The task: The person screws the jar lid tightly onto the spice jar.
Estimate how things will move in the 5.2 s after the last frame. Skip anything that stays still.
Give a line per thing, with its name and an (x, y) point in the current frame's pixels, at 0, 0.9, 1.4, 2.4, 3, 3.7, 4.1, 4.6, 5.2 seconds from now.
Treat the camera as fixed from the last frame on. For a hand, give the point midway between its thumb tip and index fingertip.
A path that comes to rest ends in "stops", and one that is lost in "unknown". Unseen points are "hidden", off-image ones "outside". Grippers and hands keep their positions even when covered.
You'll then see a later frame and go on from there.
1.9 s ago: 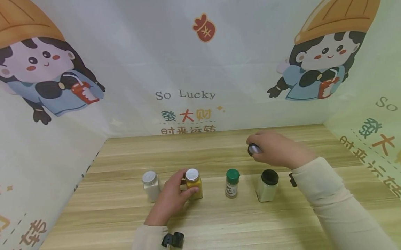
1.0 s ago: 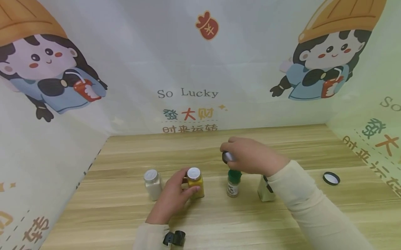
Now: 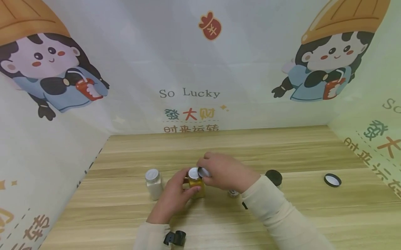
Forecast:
black jar lid with white liner: (204, 172) (203, 170) (201, 168) (203, 170) (201, 170) (197, 173) stops
right hand: (197, 171) (199, 168) (198, 166) (199, 169) (198, 169) (193, 173) (191, 173) stops

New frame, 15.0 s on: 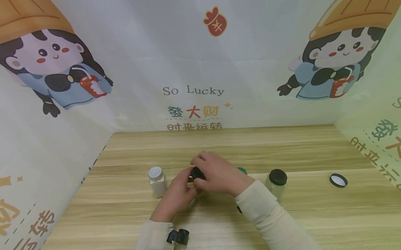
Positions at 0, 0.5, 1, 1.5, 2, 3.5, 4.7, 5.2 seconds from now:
left hand: (196, 174) (197, 174) (197, 174) (197, 174) (197, 174) (196, 173) (191, 171) (180, 167)

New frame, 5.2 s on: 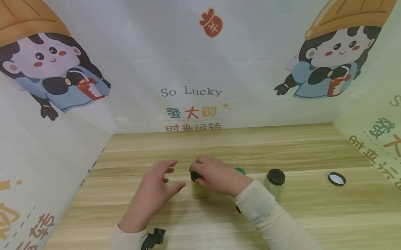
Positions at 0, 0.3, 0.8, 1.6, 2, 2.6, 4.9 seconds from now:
left hand: (178, 169) (159, 160) (157, 172) stops
right hand: (189, 173) (190, 174) (190, 174) (190, 173) (190, 173) (219, 153) unknown

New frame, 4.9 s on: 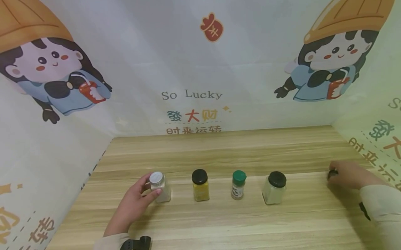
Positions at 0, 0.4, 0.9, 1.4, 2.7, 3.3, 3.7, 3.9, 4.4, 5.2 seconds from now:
black jar lid with white liner: hidden (322, 161) (295, 149) (264, 149) (200, 171) (185, 181) (176, 185) (170, 186) (163, 186) (160, 184)

